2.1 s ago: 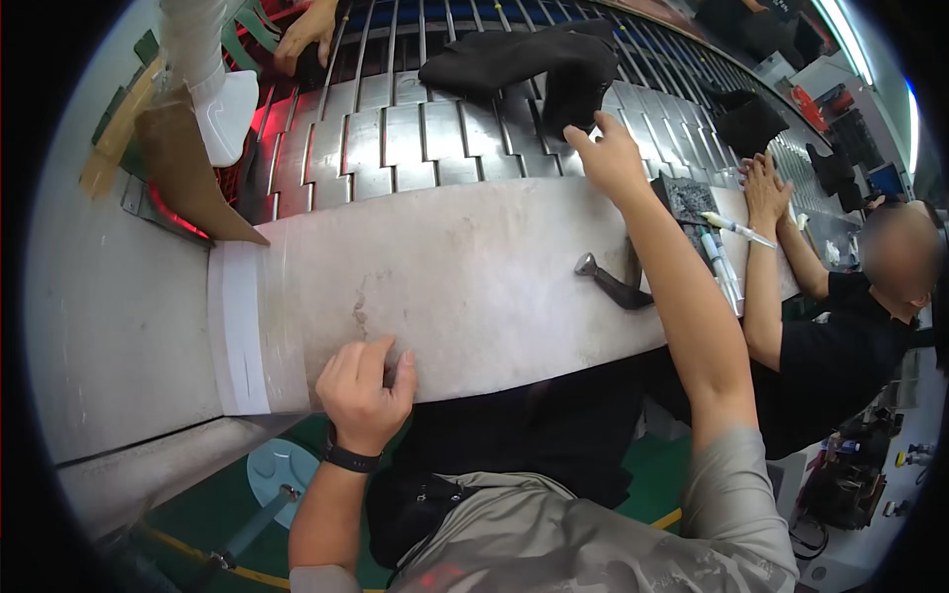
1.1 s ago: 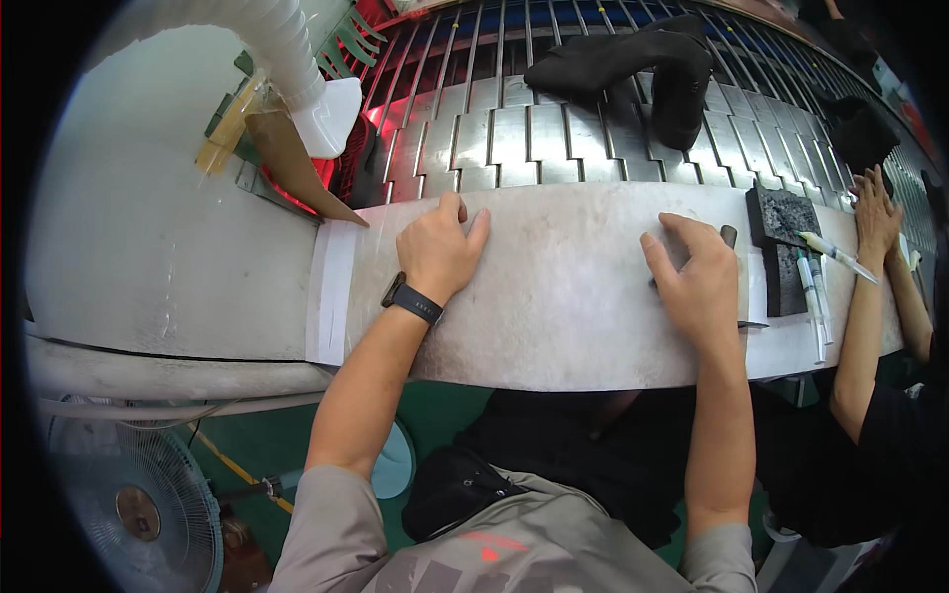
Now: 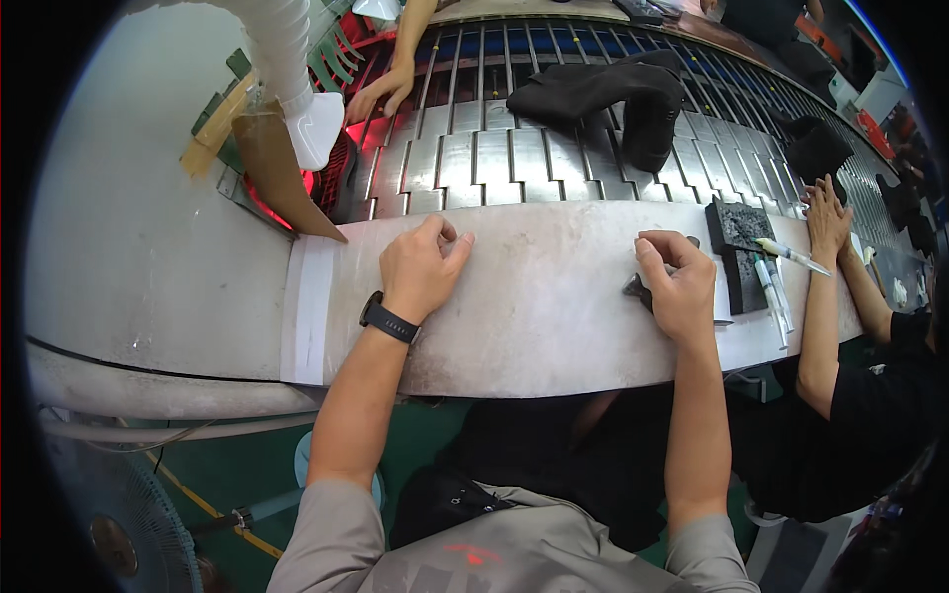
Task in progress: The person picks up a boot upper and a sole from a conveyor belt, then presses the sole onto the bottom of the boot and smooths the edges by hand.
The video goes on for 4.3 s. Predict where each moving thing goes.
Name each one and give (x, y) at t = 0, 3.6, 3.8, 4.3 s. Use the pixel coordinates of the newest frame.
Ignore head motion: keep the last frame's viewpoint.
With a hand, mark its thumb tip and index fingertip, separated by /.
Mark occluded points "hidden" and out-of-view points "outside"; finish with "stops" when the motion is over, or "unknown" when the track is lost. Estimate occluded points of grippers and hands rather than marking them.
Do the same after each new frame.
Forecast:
left hand: (468, 233)/(447, 237) (443, 233)/(424, 239) stops
right hand: (643, 240)/(644, 236) (629, 233)/(624, 233) unknown

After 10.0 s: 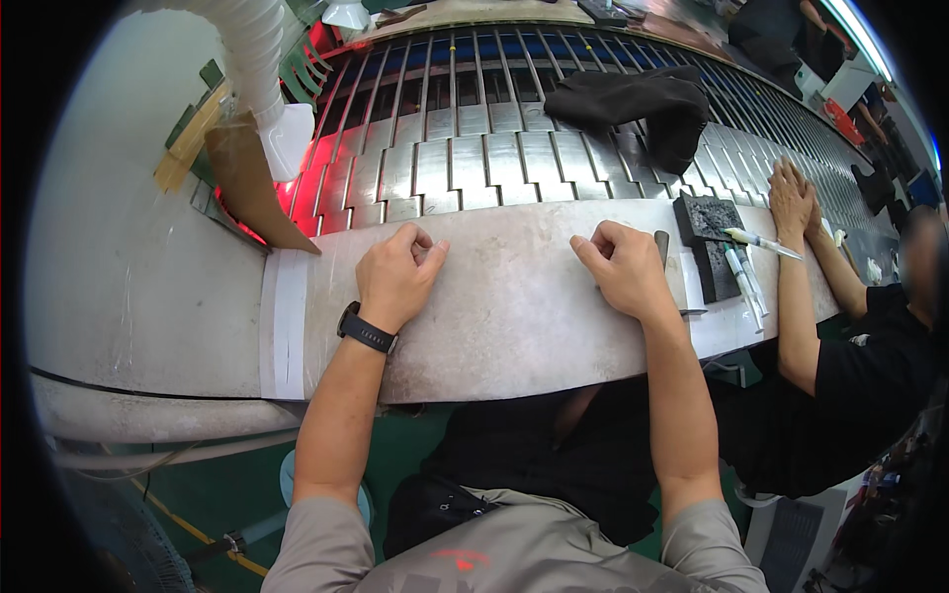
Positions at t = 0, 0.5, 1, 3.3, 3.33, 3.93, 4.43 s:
right hand: (577, 237)/(599, 253) (575, 235)/(597, 252) (596, 234)/(593, 243) (597, 243)/(581, 248) (596, 243)/(580, 248) (591, 244)/(574, 248) (587, 243)/(572, 249)

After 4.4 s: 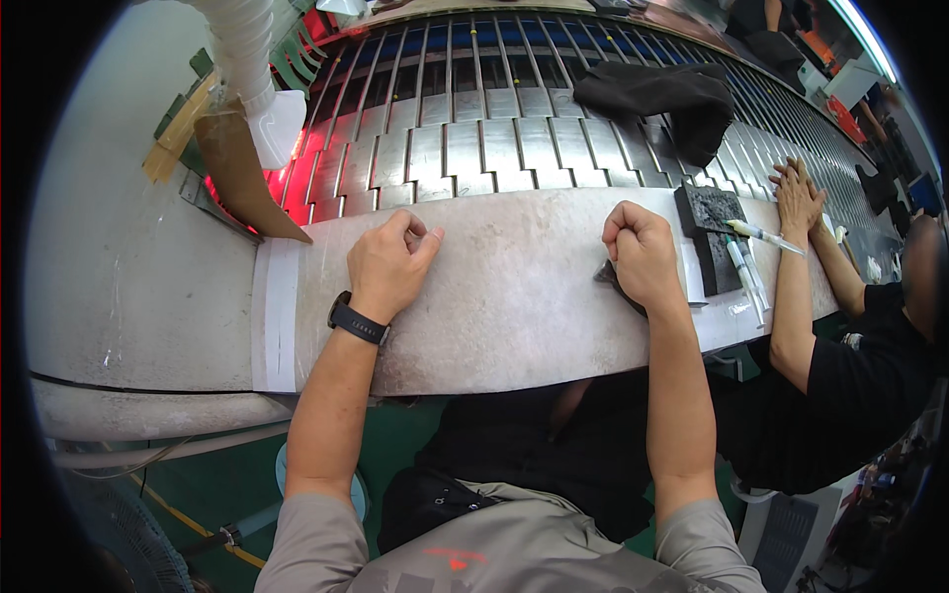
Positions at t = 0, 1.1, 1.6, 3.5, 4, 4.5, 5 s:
left hand: (437, 228)/(417, 234) (428, 226)/(407, 231) (425, 232)/(406, 237) (407, 232)/(388, 238) unknown
right hand: (623, 231)/(609, 236) (614, 227)/(598, 231) (606, 230)/(591, 233) (591, 232)/(575, 235) (587, 234)/(569, 236) (582, 233)/(565, 238) (577, 233)/(560, 237)

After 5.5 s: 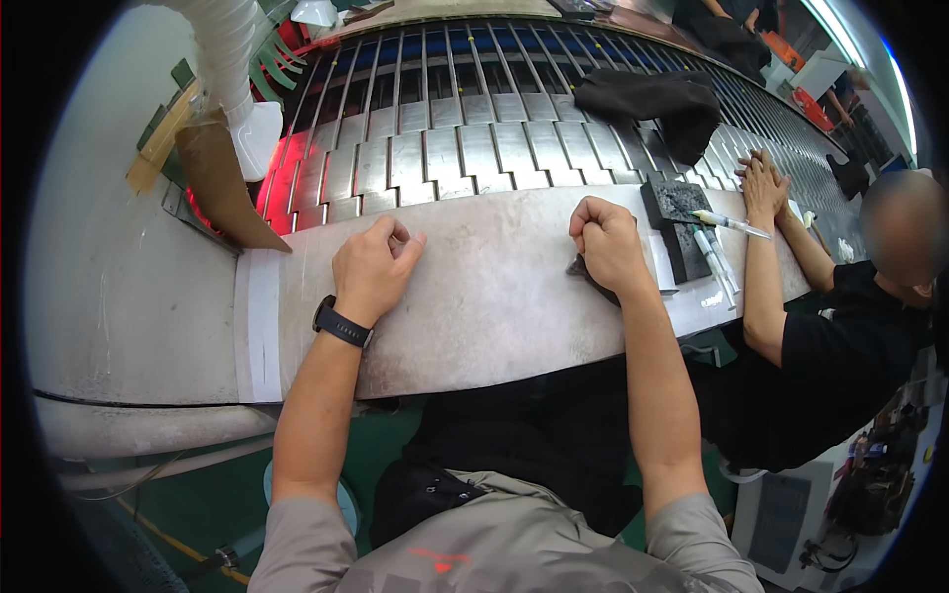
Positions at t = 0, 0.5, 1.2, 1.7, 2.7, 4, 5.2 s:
left hand: (420, 234)/(400, 240) (416, 233)/(400, 239) (417, 240)/(398, 243) (413, 243)/(393, 246) (403, 245)/(384, 248) (391, 249)/(373, 252) (379, 248)/(361, 253)
right hand: (590, 228)/(576, 231) (584, 228)/(570, 231) (578, 228)/(563, 231) (574, 228)/(559, 232) (565, 229)/(549, 233) unknown

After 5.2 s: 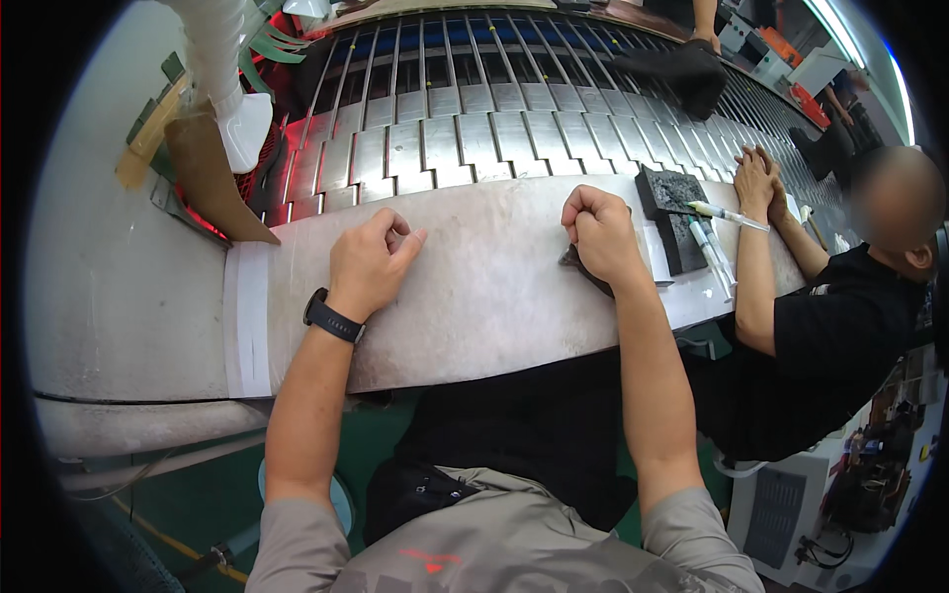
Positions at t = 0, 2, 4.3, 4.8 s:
right hand: (583, 218)/(568, 221) (566, 221)/(549, 226) unknown

